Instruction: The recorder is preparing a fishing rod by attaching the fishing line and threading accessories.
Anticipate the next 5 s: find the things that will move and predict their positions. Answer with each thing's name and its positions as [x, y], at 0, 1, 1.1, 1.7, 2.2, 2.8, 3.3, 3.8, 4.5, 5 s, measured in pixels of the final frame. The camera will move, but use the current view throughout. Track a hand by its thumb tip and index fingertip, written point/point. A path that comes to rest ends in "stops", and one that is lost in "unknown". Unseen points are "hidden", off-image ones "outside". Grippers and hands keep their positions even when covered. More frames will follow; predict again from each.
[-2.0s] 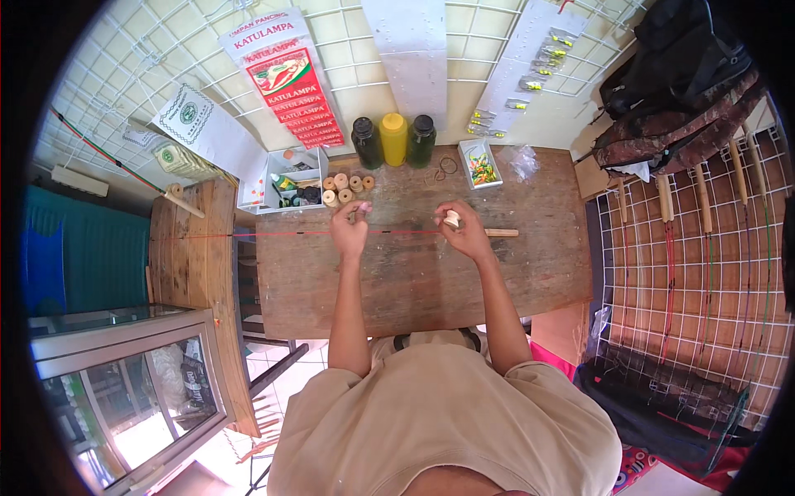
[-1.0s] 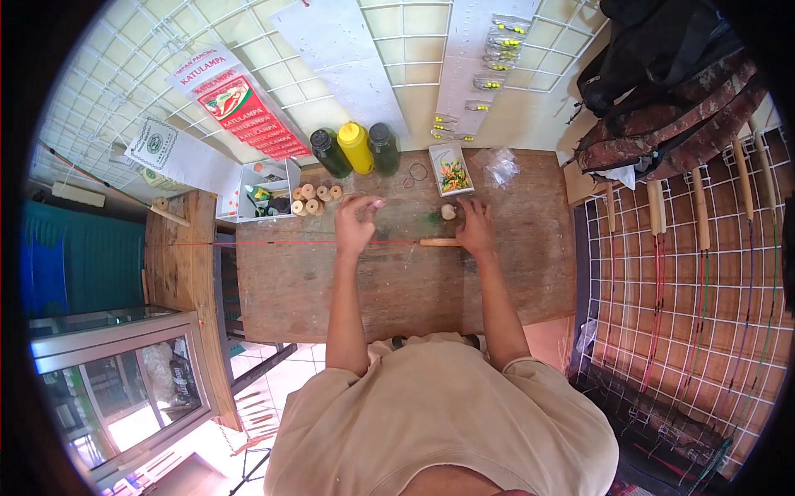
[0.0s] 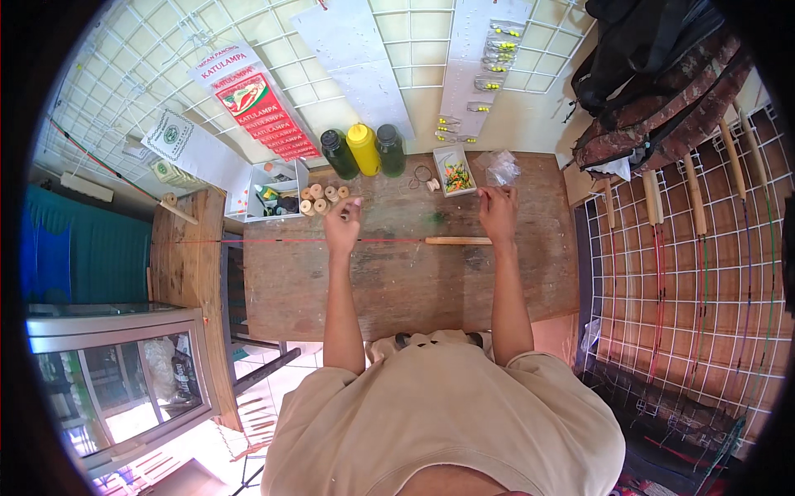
left hand: [356, 200]/[357, 198] [397, 224]/[401, 219] [393, 222]/[396, 219] [376, 214]/[378, 213] [393, 226]/[394, 223] [398, 229]/[400, 230] [374, 228]/[376, 228] [372, 232]/[370, 228] [370, 228]/[370, 225] [364, 238]/[363, 230]
right hand: [483, 193]/[482, 189] [407, 226]/[401, 211] [409, 225]/[405, 214] [452, 209]/[451, 202] [400, 232]/[396, 217] [413, 229]/[413, 225] [390, 232]/[391, 227] [384, 225]/[379, 221] [377, 228]/[376, 222] [389, 223]/[387, 218]

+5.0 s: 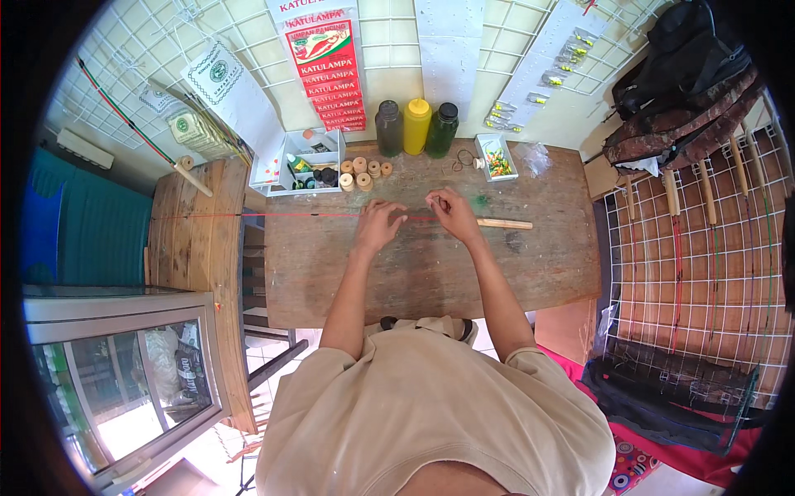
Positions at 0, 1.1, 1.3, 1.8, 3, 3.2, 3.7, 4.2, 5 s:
red fishing rod with wooden handle: [339, 215] [334, 221] [335, 221] [337, 220] [342, 228] [344, 228] [345, 224] [357, 221] [358, 222]
left hand: [403, 218]/[401, 210] [396, 221]/[396, 215] [397, 220]/[397, 215] [400, 219]/[401, 212] [403, 226]/[403, 221] [405, 227]/[405, 220] [394, 217]/[392, 213] [369, 212]/[366, 210] [360, 210]/[356, 206]
right hand: [433, 203]/[431, 198] [420, 215]/[421, 212] [420, 215]/[421, 212] [419, 217]/[418, 213] [418, 224]/[417, 220] [418, 224]/[417, 222] [425, 221]/[425, 217] [453, 216]/[451, 211] [429, 235]/[422, 209]

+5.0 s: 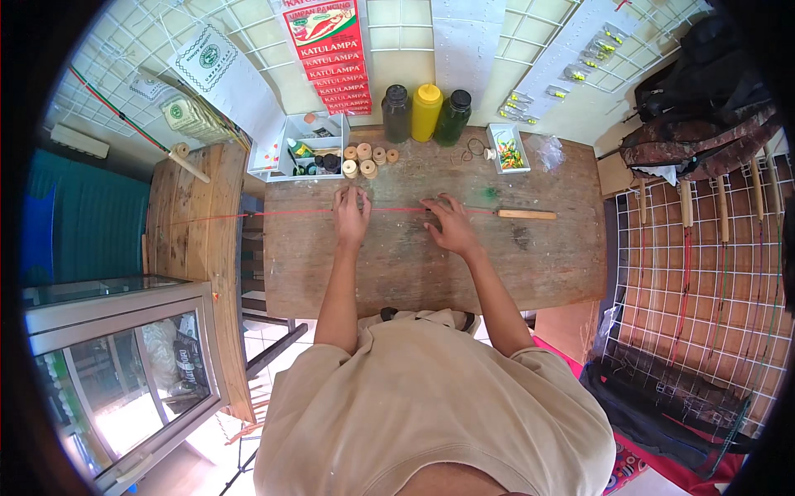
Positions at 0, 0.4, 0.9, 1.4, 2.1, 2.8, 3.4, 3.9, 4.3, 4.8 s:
red fishing rod with wooden handle: [360, 210] [364, 204] [369, 193] [369, 195] [382, 208] [394, 209] [400, 208] stops
left hand: [363, 198]/[359, 194] [344, 193]/[340, 191] [347, 199]/[344, 194] [352, 200]/[350, 196] [373, 211]/[372, 207] [388, 216]/[388, 210] [392, 215]/[390, 209] [393, 210]/[393, 204] [394, 212]/[394, 205] [400, 214]/[399, 206]
right hand: [434, 226]/[427, 199] [446, 213]/[444, 206] [460, 205]/[460, 201] [474, 208]/[467, 195] [404, 214]/[400, 206] [400, 218]/[400, 208] [412, 208]/[409, 203] stops

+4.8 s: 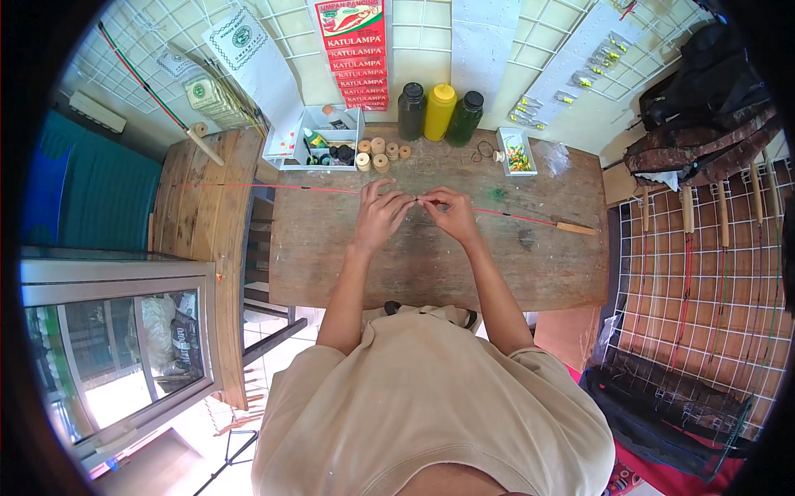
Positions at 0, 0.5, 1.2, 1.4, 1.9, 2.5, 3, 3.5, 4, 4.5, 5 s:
red fishing rod with wooden handle: [415, 200] [419, 199] [431, 194] [435, 190] [428, 183] [385, 181] [356, 161] [341, 152] [349, 188] [337, 203] [357, 190]
left hand: [410, 206]/[410, 199] [413, 207]/[414, 197] [424, 202]/[425, 193] [428, 198]/[430, 189] [402, 180]/[399, 174] [359, 173]/[358, 166] [335, 148]/[330, 143] [321, 142]/[317, 138] [305, 176]/[301, 171] [293, 208]/[287, 201] [325, 201]/[320, 192]
right hand: [425, 203]/[420, 197] [429, 203]/[425, 196] [438, 200]/[434, 192] [441, 198]/[438, 189] [439, 193]/[439, 184] [413, 192]/[413, 187] [391, 185]/[393, 180] [392, 192]/[394, 182] [431, 224]/[428, 214] [462, 223]/[457, 208] [480, 219]/[476, 203]

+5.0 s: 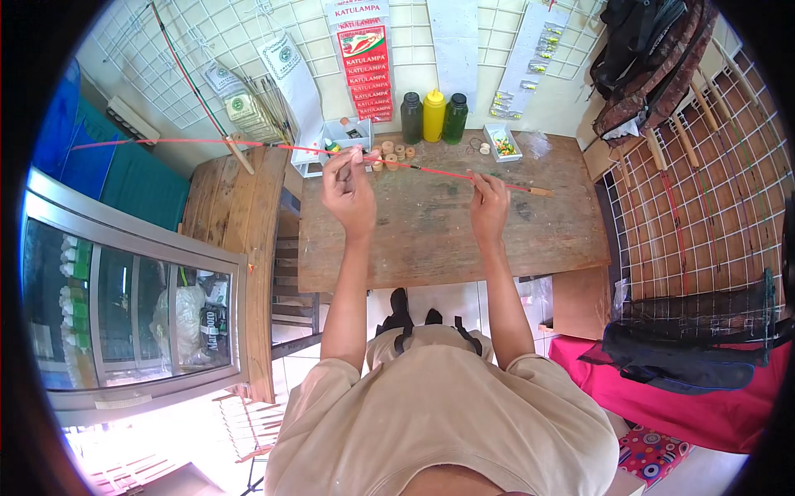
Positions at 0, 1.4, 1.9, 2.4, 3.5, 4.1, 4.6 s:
red fishing rod with wooden handle: [379, 161] [404, 158] [404, 156] [402, 156] [374, 164] [365, 160] [367, 148]
small wooden line spool: [484, 149] [484, 149] [478, 157] [504, 152] [515, 182] [497, 193] [489, 206]
left hand: [359, 158]/[354, 153] [381, 146]/[379, 146] [381, 144]/[378, 145] [371, 141]/[367, 141] [348, 155]/[345, 156] [323, 131]/[319, 133] [344, 128]/[342, 128]
right hand: [478, 187]/[473, 172] [497, 174]/[492, 160] [481, 170]/[475, 151] [498, 154]/[499, 152] [509, 187]/[512, 180] [492, 196]/[494, 192] [478, 194]/[474, 186]

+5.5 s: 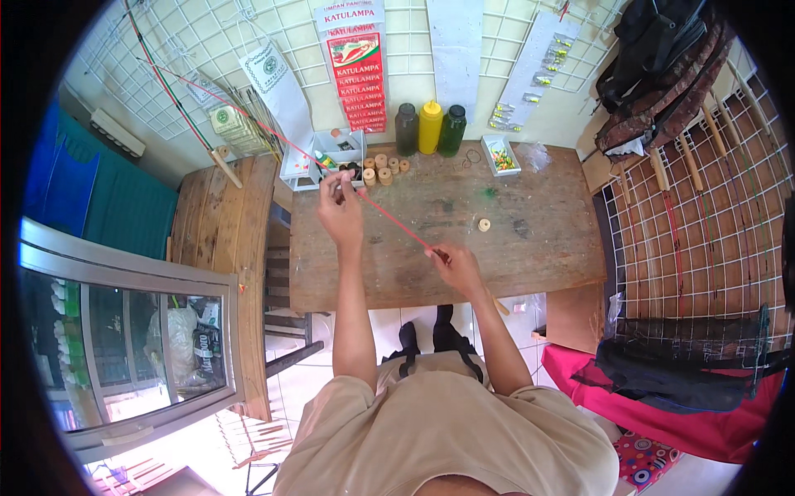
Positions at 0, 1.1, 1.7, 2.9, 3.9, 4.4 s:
red fishing rod with wooden handle: [360, 196] [364, 205] [390, 238] [407, 212] [400, 178] [402, 186]
left hand: [345, 177]/[344, 174] [370, 208]/[371, 203] [393, 228]/[392, 221] [409, 226]/[405, 225] [406, 198]/[401, 174] [406, 207]/[400, 188]
right hand: [429, 254]/[431, 250] [403, 244]/[402, 229] [409, 239]/[405, 222] [419, 187]/[419, 181] [419, 167]/[422, 161] [416, 193]/[420, 184]

